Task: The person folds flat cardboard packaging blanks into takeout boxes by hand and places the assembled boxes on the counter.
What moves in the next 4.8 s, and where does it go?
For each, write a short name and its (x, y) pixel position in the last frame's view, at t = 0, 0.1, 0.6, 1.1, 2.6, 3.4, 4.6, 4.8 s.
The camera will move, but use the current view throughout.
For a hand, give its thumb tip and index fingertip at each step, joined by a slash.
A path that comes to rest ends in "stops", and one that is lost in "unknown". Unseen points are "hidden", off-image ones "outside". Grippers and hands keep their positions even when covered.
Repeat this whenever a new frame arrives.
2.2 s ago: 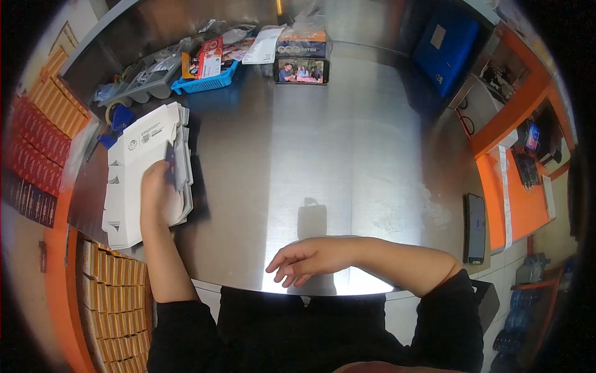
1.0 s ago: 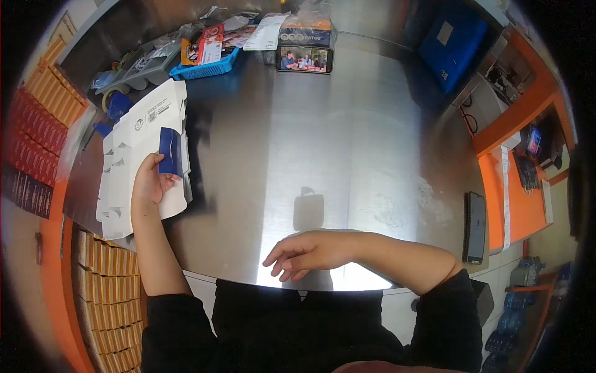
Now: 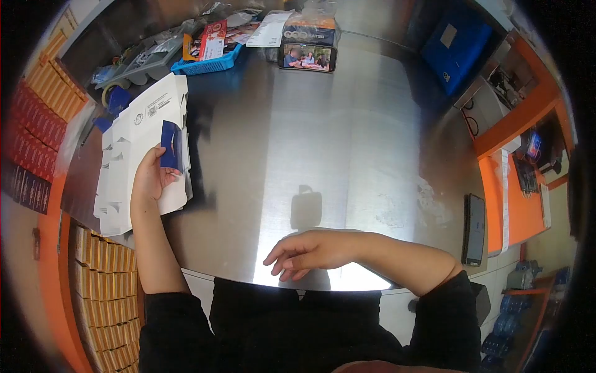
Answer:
orange and blue cardboard takeout box: (141, 151) (141, 151) (140, 152) (141, 152) (87, 124) (172, 46) outside (235, 117)
left hand: (161, 147)/(172, 145) (161, 147)/(172, 145) (162, 146)/(173, 145) (162, 144)/(172, 145) (31, 199)/(44, 71) (213, 90)/(168, 32) (343, 96)/(321, 79) (330, 81)/(310, 64)

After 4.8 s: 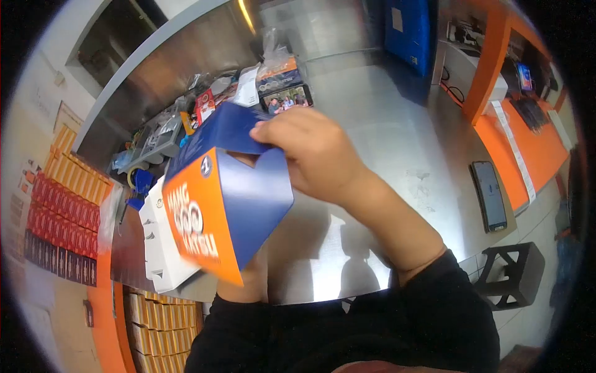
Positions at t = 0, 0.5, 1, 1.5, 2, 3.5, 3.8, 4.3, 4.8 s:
orange and blue cardboard takeout box: (223, 186) (208, 180) (264, 140) (325, 111) (265, 116) (219, 177) (227, 139) (249, 151) (203, 267)
left hand: (279, 136)/(264, 128) (260, 137)/(242, 122) (272, 194)/(264, 124) (299, 202)/(320, 148) (242, 142)/(270, 130) (217, 163)/(193, 144) (240, 148)/(219, 123) (306, 149)/(294, 142) (291, 267)/(273, 243)
right hand: (273, 148)/(263, 133) (268, 153)/(265, 139) (334, 87)/(317, 53) (408, 52)/(396, 54) (349, 95)/(337, 58) (260, 186)/(256, 177) (265, 157)/(258, 141) (286, 135)/(270, 120) (246, 290)/(216, 289)

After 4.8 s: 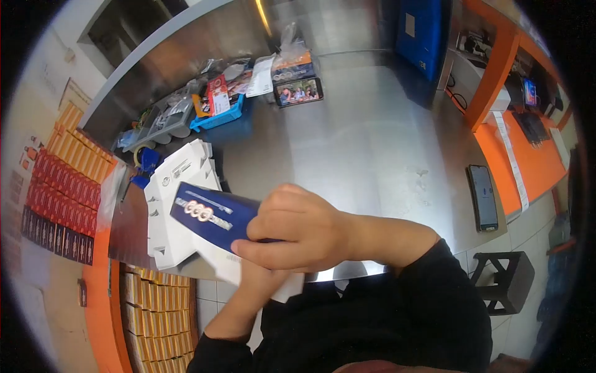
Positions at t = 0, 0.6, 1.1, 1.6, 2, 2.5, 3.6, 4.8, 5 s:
orange and blue cardboard takeout box: (223, 233) (249, 289) (267, 240) (325, 265) (318, 261) (309, 257) (306, 269) (298, 317) (293, 310)
left hand: (302, 241)/(287, 217) (299, 280)/(292, 264) (278, 274)/(288, 257) (276, 294)/(283, 286) (305, 299)/(308, 241) (287, 285)/(309, 245) (270, 313)/(255, 255) (315, 333)/(280, 274) (308, 338)/(278, 271)
right hand: (266, 253)/(241, 249) (285, 291)/(285, 287) (323, 310)/(304, 296) (357, 248)/(352, 229) (347, 285)/(332, 267) (346, 278)/(324, 267) (355, 256)/(349, 228) (330, 336)/(305, 315) (333, 322)/(310, 312)

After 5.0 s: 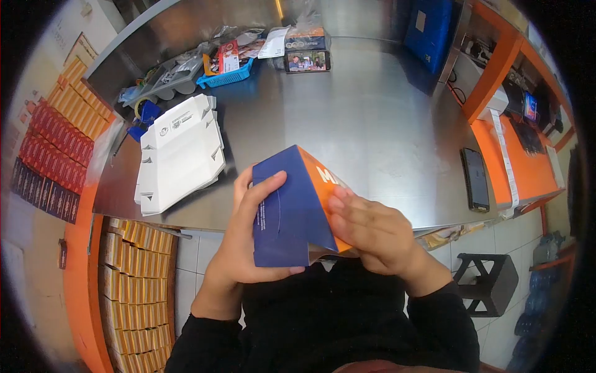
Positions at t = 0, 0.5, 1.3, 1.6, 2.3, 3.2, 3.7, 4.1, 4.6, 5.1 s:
orange and blue cardboard takeout box: (300, 207) (283, 187) (287, 178) (290, 190) (383, 120) (429, 110) stops
orange and blue cardboard takeout box: (180, 155) (180, 155) (180, 155) (180, 155) (180, 155) (176, 145) (171, 149) (168, 199) (182, 245) (185, 297)
left hand: (305, 272)/(283, 175) (310, 284)/(317, 211) (283, 232)/(317, 200) (325, 256)/(323, 205) (313, 227)/(280, 178) (201, 135)/(200, 141) (124, 150)/(133, 129) (180, 217)/(167, 185) (252, 251)/(209, 206) (274, 252)/(232, 198)
right hand: (335, 251)/(316, 220) (325, 264)/(307, 198) (335, 234)/(317, 200) (339, 229)/(336, 180) (395, 154)/(390, 117) (354, 158)/(346, 133) (285, 190)/(266, 163) (254, 232)/(238, 221) (263, 259)/(260, 255) (255, 297)/(236, 288)

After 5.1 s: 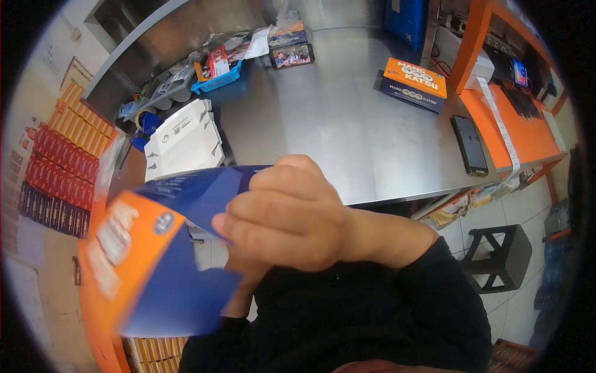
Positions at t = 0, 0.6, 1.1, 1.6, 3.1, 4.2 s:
orange and blue cardboard takeout box: (177, 238) (221, 183) (231, 137) (223, 174) (250, 158) (315, 149)
left hand: (261, 206)/(223, 165) (251, 193)/(225, 154) (260, 220)/(268, 190) (229, 207)/(218, 177) (288, 162)/(274, 153) (302, 187)/(317, 131)
right hand: (241, 240)/(218, 220) (271, 185)/(243, 166) (319, 139)/(308, 97) (280, 228)/(271, 212) (291, 156)/(296, 152) (345, 192)/(333, 170)

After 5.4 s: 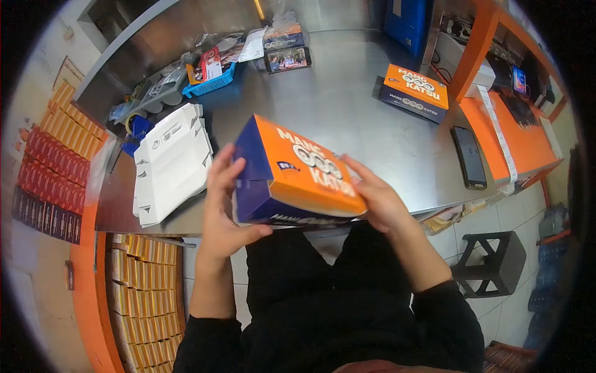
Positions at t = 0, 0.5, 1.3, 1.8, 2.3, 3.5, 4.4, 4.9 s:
orange and blue cardboard takeout box: (296, 173) (276, 189) (285, 209) (254, 183) (267, 183) (283, 167) (423, 71) (423, 71)
left hand: (276, 237)/(250, 159) (281, 247)/(206, 164) (277, 287)/(238, 184) (235, 242)/(271, 186) (247, 213)/(290, 192) (323, 219)/(295, 183) (268, 191)/(265, 181) (209, 133)/(195, 141)
right hand: (352, 176)/(345, 159) (313, 234)/(281, 173) (297, 279)/(259, 254) (292, 257)/(265, 225) (322, 215)/(320, 180) (319, 199)/(325, 141) (371, 70)/(379, 41) (315, 132)/(307, 116)

